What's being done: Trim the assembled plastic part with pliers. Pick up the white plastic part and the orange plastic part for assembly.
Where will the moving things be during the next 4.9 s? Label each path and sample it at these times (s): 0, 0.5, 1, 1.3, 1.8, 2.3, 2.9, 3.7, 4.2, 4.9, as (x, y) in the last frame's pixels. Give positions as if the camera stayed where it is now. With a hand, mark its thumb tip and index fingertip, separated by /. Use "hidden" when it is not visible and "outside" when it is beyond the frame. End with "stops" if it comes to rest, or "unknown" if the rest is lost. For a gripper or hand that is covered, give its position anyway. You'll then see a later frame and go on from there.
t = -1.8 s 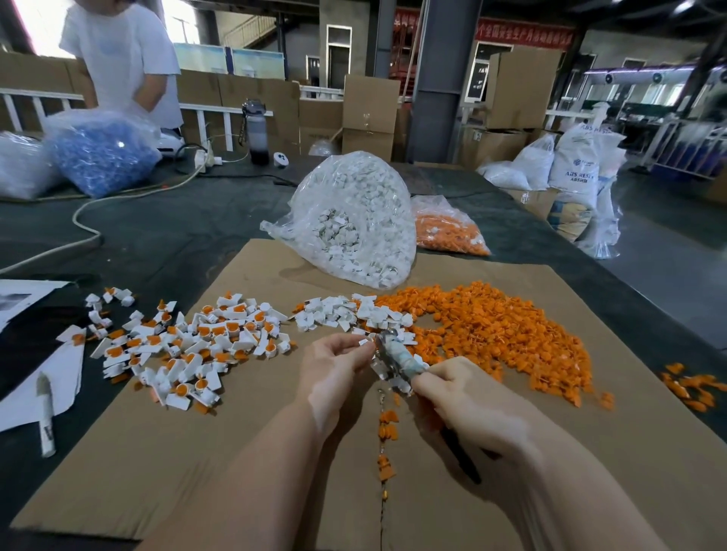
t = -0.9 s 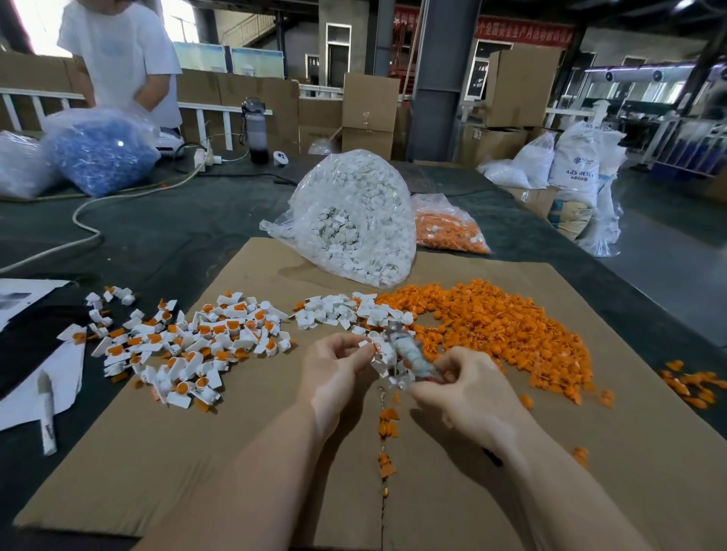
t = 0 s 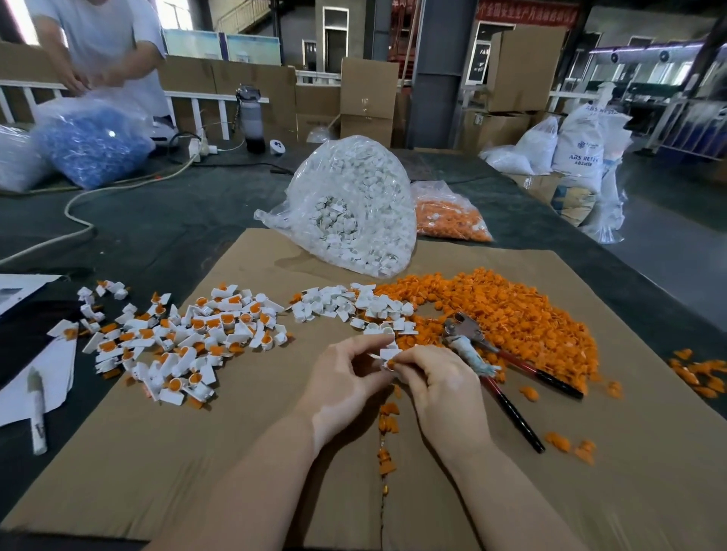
assembled white and orange plastic part: (387, 356) (389, 361) (392, 364) (390, 362) (315, 337) hidden hidden hidden hidden hidden
left hand: (394, 369)/(398, 337) (397, 372)/(404, 343) (395, 371)/(400, 353) (399, 374)/(402, 346) (318, 336)/(319, 321) (346, 344)/(346, 330) (400, 361)/(396, 358) (389, 352)/(395, 344) (391, 355)/(394, 349) (401, 357)/(404, 347)
right hand: (399, 366)/(396, 363) (401, 369)/(401, 369) (408, 364)/(401, 354) (400, 367)/(399, 367) (449, 352)/(440, 346) (445, 356)/(436, 351) (443, 357)/(433, 351) (411, 372)/(419, 370) (410, 360)/(409, 353) (411, 358)/(410, 351)

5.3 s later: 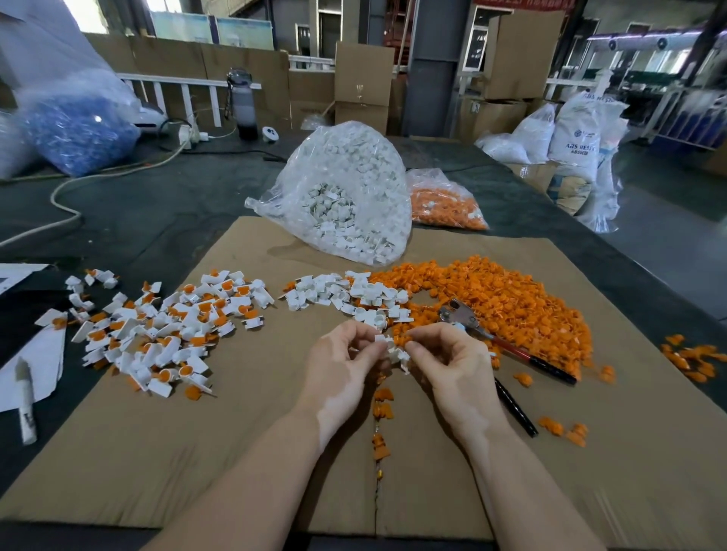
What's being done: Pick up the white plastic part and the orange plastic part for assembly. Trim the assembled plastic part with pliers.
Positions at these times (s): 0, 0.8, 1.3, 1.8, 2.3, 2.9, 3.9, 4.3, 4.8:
pliers with red and black handles: (491, 340) (491, 340) (491, 340) (491, 340) (491, 340) (486, 341) (413, 353) (412, 357) (469, 340)
white plastic part: (381, 341) (393, 349) (381, 345) (381, 348) (379, 339) (377, 334) (364, 320) (364, 321) (377, 328)
orange plastic part: (403, 340) (397, 351) (388, 348) (388, 348) (389, 343) (381, 336) hidden hidden hidden
left hand: (384, 341)/(384, 342) (392, 348)/(396, 356) (377, 339)/(383, 335) (378, 342)/(384, 338) (385, 340)/(381, 342) (379, 330)/(376, 330) (364, 323)/(368, 325) (364, 323)/(369, 326) (372, 325)/(377, 319)
right hand: (407, 342)/(403, 338) (401, 358)/(401, 363) (390, 349)/(385, 325) (387, 350)/(384, 337) (406, 341)/(412, 320) (474, 342)/(502, 339) (395, 347)/(417, 373) (390, 350)/(403, 365) (445, 334)/(484, 324)

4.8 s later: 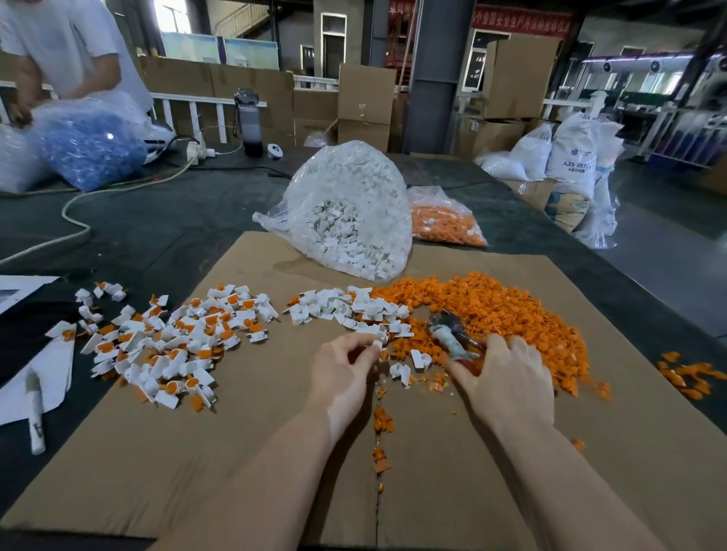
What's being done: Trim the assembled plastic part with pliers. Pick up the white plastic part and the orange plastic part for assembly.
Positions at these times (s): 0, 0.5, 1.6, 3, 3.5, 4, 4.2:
small bunch of orange plastic scraps: (382, 435) (382, 435) (382, 435) (383, 440) (381, 462) stops
left hand: (374, 340)/(379, 334) (372, 348)/(387, 335) (281, 335)/(282, 324) (401, 405)/(385, 317) (409, 432)/(396, 326) (379, 356)/(385, 331) (379, 359)/(385, 341)
right hand: (445, 349)/(483, 340) (389, 366)/(384, 358) (418, 347)/(412, 353) (415, 348)/(410, 357) (415, 349)/(411, 356) (414, 355)/(404, 340) (405, 357)/(395, 348)

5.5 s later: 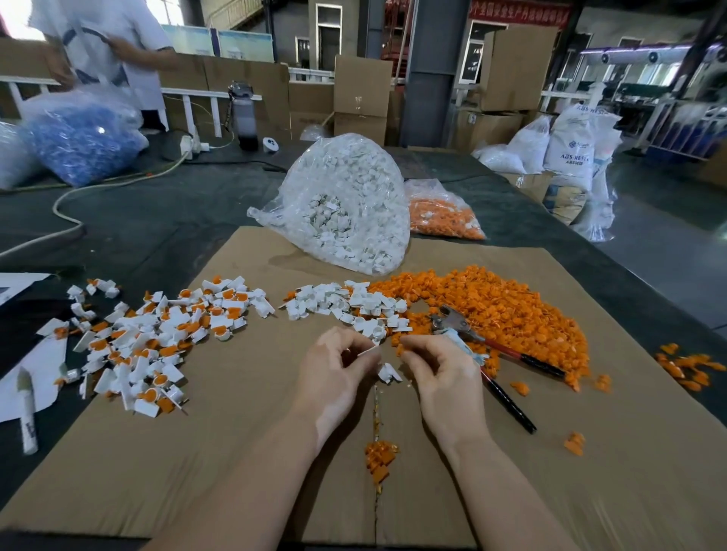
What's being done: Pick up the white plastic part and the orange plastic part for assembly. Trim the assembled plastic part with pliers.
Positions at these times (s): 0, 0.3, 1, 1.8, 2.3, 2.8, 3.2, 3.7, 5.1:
pliers with red and black handles: (479, 349) (479, 349) (479, 349) (479, 349) (479, 349) (476, 349) (475, 342) (411, 354) (403, 360)
white plastic part: (368, 351) (376, 348) (385, 356) (376, 353) (373, 349) (370, 340) (372, 333) (361, 328) (355, 330)
orange plastic part: (400, 349) (393, 351) (391, 359) (384, 357) (384, 354) (378, 344) (378, 338) hidden hidden
left hand: (379, 350)/(377, 353) (376, 349)/(376, 349) (386, 358)/(388, 361) (372, 352)/(383, 342) (384, 349)/(384, 343) (376, 339)/(375, 332) (374, 334)/(372, 327) (368, 332)/(366, 325) (359, 330)/(357, 326)
right hand: (405, 351)/(397, 335) (399, 354)/(397, 347) (392, 361)/(391, 364) (386, 357)/(379, 340) (384, 359)/(380, 344) (459, 363)/(485, 345) (464, 337)/(485, 337) (397, 346)/(410, 372) (376, 353)/(400, 371)

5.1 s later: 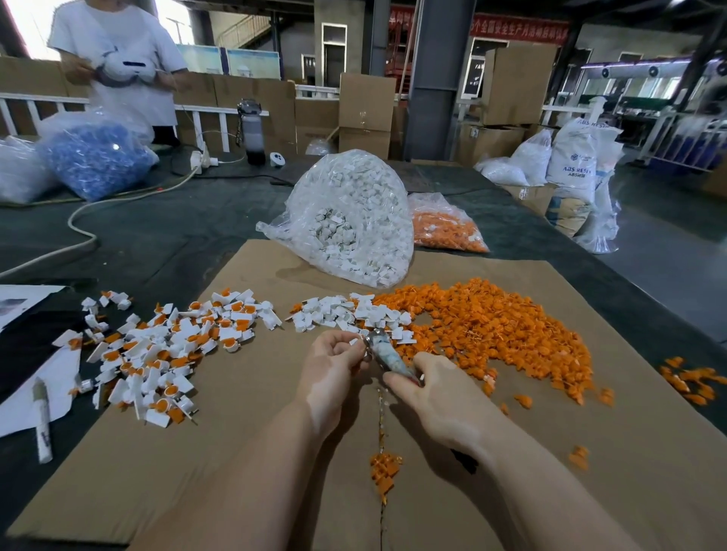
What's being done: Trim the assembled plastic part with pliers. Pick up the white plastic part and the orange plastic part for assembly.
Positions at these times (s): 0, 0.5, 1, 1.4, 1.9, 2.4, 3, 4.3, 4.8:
pliers with red and black handles: (407, 373) (485, 363) (486, 357) stops
white plastic part: (360, 342) (384, 354) (384, 359) (389, 361) (392, 365) (309, 347) hidden hidden hidden
orange plastic part: hidden (384, 363) (388, 366) (391, 369) (351, 357) (315, 347) hidden hidden hidden
white plastic part: (399, 385) (399, 385) (399, 385) (399, 385) (399, 385) (399, 385) (399, 385) (388, 374) (376, 367)
left hand: (364, 342)/(362, 339) (373, 344)/(387, 334) (380, 357)/(392, 341) (395, 375)/(396, 349) (399, 377)/(404, 355) (314, 350)/(322, 334) (381, 350)/(384, 339) (395, 367)/(395, 366) (378, 358)/(380, 350)
right hand: (381, 366)/(404, 383) (459, 360)/(495, 354) (393, 374)/(388, 366) (404, 368)/(397, 357) (401, 373)/(400, 374) (442, 359)/(435, 352) (444, 364)/(433, 355) (432, 358)/(423, 358) (427, 365)/(415, 357)

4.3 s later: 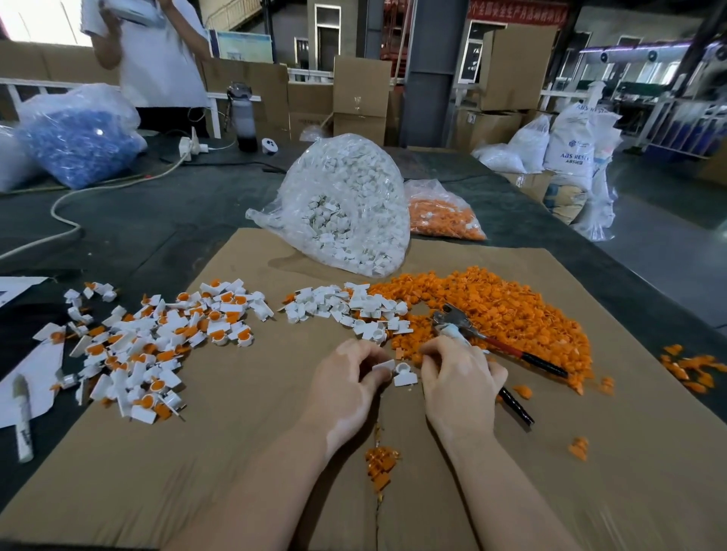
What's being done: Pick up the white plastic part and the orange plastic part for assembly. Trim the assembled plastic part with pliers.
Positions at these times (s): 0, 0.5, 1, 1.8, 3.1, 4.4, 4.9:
white plastic part: (384, 366) (371, 359) (371, 360) (390, 361) (382, 356) (376, 352) (372, 343)
orange plastic part: hidden hidden hidden (402, 354) (389, 362) (388, 355) (383, 347)
left hand: (392, 359)/(391, 357) (374, 349)/(375, 341) (373, 352)/(377, 342) (391, 358)/(402, 335) (382, 364)/(382, 359) (387, 357)/(387, 348) (381, 346)/(378, 337)
right hand: (429, 349)/(420, 348) (424, 355)/(412, 348) (419, 379)/(410, 367) (408, 350)/(400, 346) (396, 357)/(392, 353) (391, 364)/(381, 346) (477, 365)/(498, 346)

